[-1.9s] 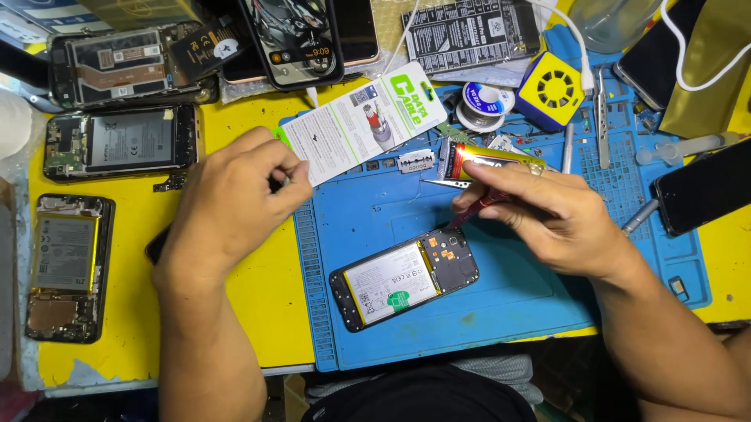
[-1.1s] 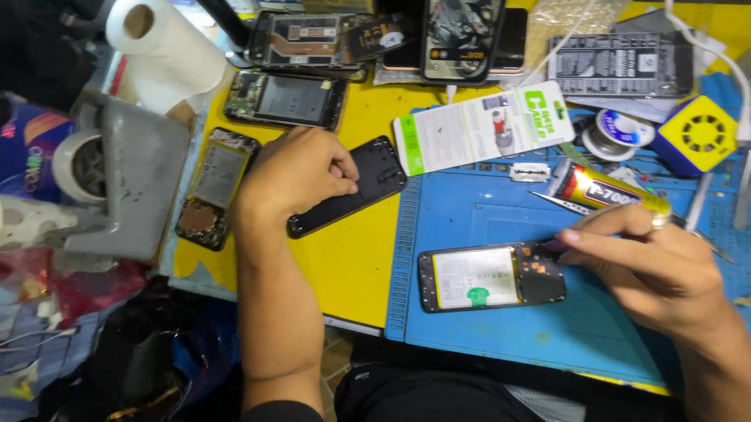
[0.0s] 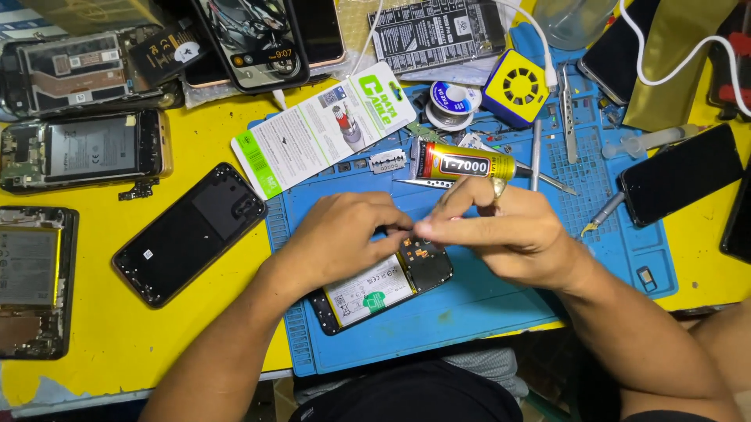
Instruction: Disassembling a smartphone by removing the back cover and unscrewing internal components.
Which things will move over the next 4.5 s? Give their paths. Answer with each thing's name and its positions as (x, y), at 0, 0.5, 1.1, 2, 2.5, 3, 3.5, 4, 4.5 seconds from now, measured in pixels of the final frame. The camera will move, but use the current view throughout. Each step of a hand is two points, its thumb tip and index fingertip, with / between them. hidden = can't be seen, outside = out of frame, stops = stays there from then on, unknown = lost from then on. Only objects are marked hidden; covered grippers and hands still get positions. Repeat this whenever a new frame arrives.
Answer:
red precision screwdriver: (425, 232) (423, 231) (428, 233) (475, 206) (468, 212) (452, 222) (451, 222) (452, 236) (450, 237)
left hand: (405, 237)/(412, 231) (404, 237)/(415, 226) (409, 237)/(415, 228) (416, 229)/(403, 237) (324, 201)/(303, 203) (190, 231)/(208, 211) (390, 228)/(390, 219) (428, 234)/(423, 227) (425, 233)/(423, 222)
right hand: (454, 227)/(426, 227) (428, 284)/(416, 242) (443, 246)/(425, 245) (476, 210)/(474, 170) (468, 220)/(468, 181) (457, 267)/(452, 203) (457, 219)/(444, 197) (456, 246)/(451, 236) (457, 254)/(450, 229)

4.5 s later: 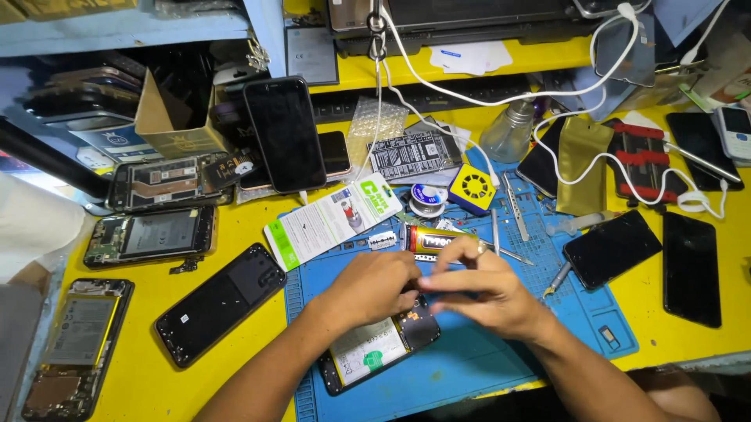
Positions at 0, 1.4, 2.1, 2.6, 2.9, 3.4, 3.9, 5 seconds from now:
red precision screwdriver: (425, 288) hidden (459, 283) (446, 291) (442, 293) (423, 295) (433, 288) (440, 289)
left hand: (411, 297)/(409, 289) (398, 269)/(384, 272) (234, 306)/(239, 300) (235, 304)/(237, 297) (226, 297)/(235, 288) (330, 283)/(339, 273) (416, 306)/(413, 299) (418, 304)/(417, 299)

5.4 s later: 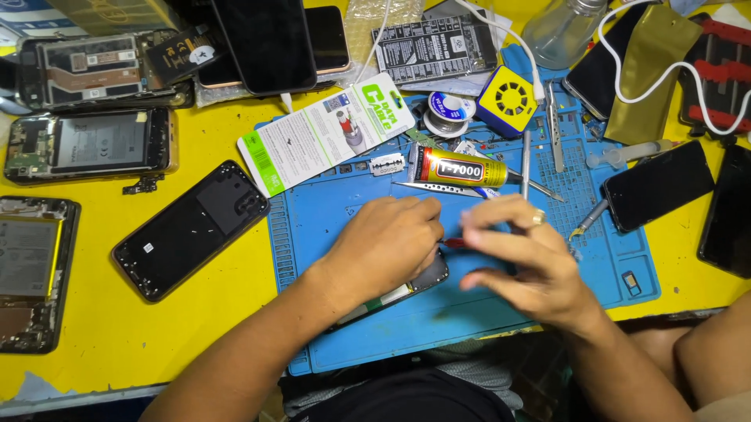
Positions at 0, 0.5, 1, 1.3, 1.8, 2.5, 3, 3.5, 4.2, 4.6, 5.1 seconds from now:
red precision screwdriver: (460, 244) (514, 220) (528, 213) (525, 214) (534, 214) (539, 213) (534, 216) (444, 257) (408, 265) (406, 264) (416, 268)
white and green data cable package: (326, 132) (326, 132) (326, 132) (326, 132) (347, 109) outside (478, 19) stops
left hand: (430, 244)/(423, 244) (429, 240)/(426, 241) (275, 249)/(272, 244) (272, 214)/(263, 188) (304, 159)/(304, 148) (493, 21)/(491, 28) (439, 125)/(446, 131) (378, 247)/(378, 244) (391, 263)/(387, 262) (392, 263)/(389, 261) (412, 277)/(416, 268)
right hand: (470, 273)/(472, 233) (514, 228)/(528, 191) (515, 218)/(549, 181) (513, 220)/(547, 179) (519, 220)/(559, 172) (522, 222)/(559, 174) (511, 224)/(551, 179) (432, 269)/(453, 220) (413, 276)/(400, 261) (423, 274)/(402, 262) (417, 291)/(408, 273)

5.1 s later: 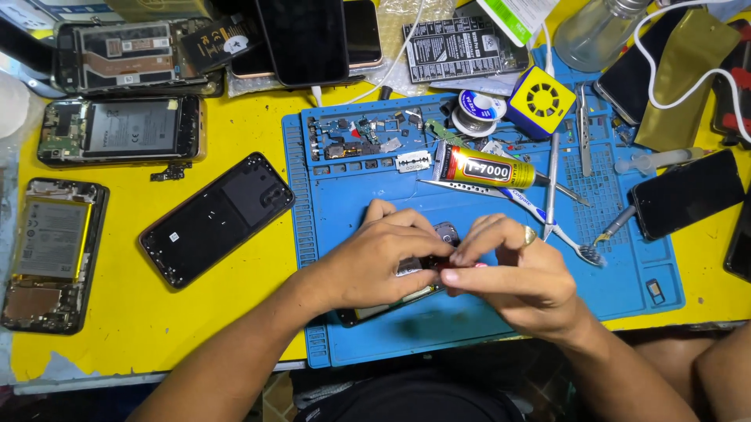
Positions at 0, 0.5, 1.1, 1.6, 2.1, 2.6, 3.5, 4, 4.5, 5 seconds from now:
red precision screwdriver: (451, 266) (455, 268) (466, 262) (504, 249) (484, 256) (475, 255) (471, 260) (479, 251) (483, 261) (493, 258)
left hand: (441, 275)/(445, 267) (453, 274)/(438, 261) (428, 274)/(429, 256) (435, 258)/(422, 265) (431, 246)/(417, 242) (450, 261)/(430, 257) (441, 252)/(443, 257) (452, 262)/(444, 255) (446, 254)/(448, 253) (457, 263)/(441, 256)
right hand: (450, 290)/(444, 271) (459, 277)/(443, 266) (470, 283)/(471, 240) (509, 255)/(522, 215) (477, 274)/(493, 243) (487, 271)/(475, 259) (487, 284)/(477, 260) (503, 264)/(490, 235) (494, 287)/(492, 264) (497, 277)/(514, 242)

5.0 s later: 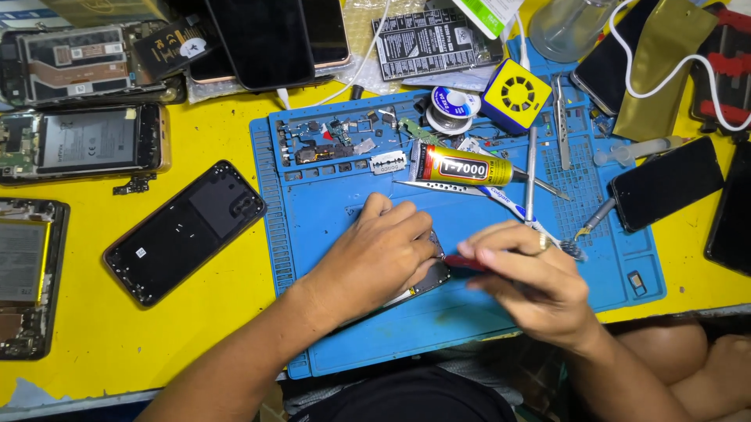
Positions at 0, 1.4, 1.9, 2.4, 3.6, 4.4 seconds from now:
red precision screwdriver: (467, 263) (466, 257) (459, 254) (468, 259) (470, 262) (488, 274)
left hand: (435, 265)/(419, 259) (443, 260)/(425, 261) (435, 266)/(435, 256) (442, 266)/(443, 258) (441, 266)/(446, 255) (447, 256)/(439, 255)
right hand: (473, 281)/(485, 247) (482, 263)/(477, 254) (479, 279)/(478, 242) (480, 265)/(490, 246) (485, 281)/(499, 250) (512, 284)/(523, 249)

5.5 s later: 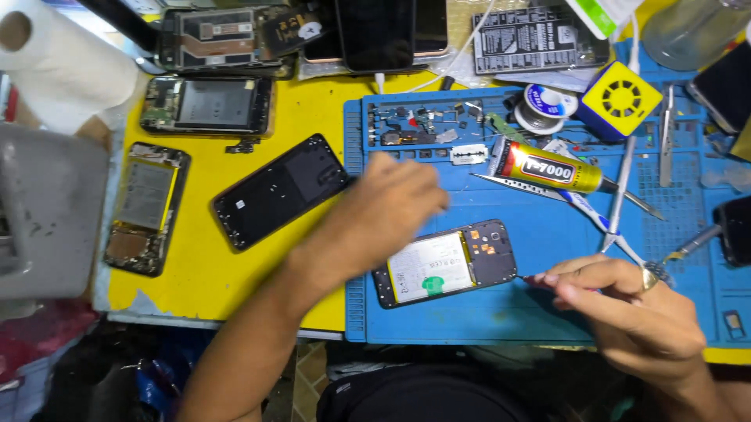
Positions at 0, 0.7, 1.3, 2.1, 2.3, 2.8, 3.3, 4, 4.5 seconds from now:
red precision screwdriver: (549, 284) (541, 284) (549, 276) (558, 277) (555, 281) (588, 281) (562, 287) (530, 277) (524, 288)
left hand: (431, 215)/(443, 214) (279, 190)/(269, 188) (530, 299)/(532, 283) (513, 282)/(508, 266) (515, 282)/(498, 275) (530, 257)/(514, 277) (489, 235)/(465, 232) (499, 283)/(493, 275) (497, 288)/(492, 278)
right hand: (580, 297)/(564, 285) (564, 295)/(562, 286) (560, 304)/(562, 266) (561, 302)/(587, 260) (582, 298)/(584, 283) (580, 291)/(624, 267) (557, 297)/(596, 271) (546, 303)/(546, 285) (538, 325)/(539, 296)

